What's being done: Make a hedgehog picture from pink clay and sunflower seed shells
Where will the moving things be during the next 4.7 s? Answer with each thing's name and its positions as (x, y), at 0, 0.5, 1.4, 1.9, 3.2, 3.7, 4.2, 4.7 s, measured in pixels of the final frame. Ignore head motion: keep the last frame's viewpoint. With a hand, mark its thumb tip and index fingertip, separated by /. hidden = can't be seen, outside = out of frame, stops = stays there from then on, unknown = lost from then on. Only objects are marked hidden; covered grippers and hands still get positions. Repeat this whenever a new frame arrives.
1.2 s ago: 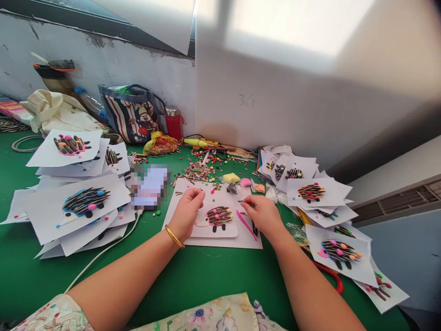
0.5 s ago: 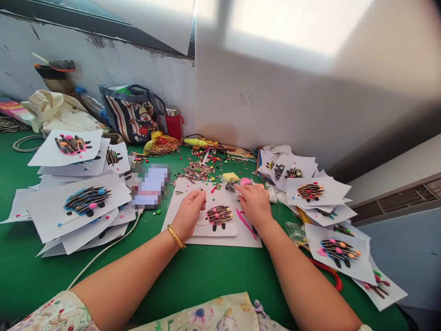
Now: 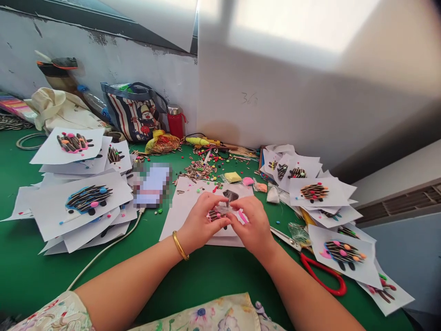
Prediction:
small plastic bag of black clay: (229, 198) (229, 207) (231, 211) stops
left hand: (230, 218)/(227, 200) (223, 207)/(225, 206) (226, 212)/(231, 207) (226, 216)/(229, 215) (222, 213)/(225, 214) (222, 213)/(227, 214) (222, 213)/(228, 213) (222, 214)/(229, 211)
right hand: (232, 211)/(231, 205) (226, 220)/(231, 197) (234, 213)/(229, 200) stops

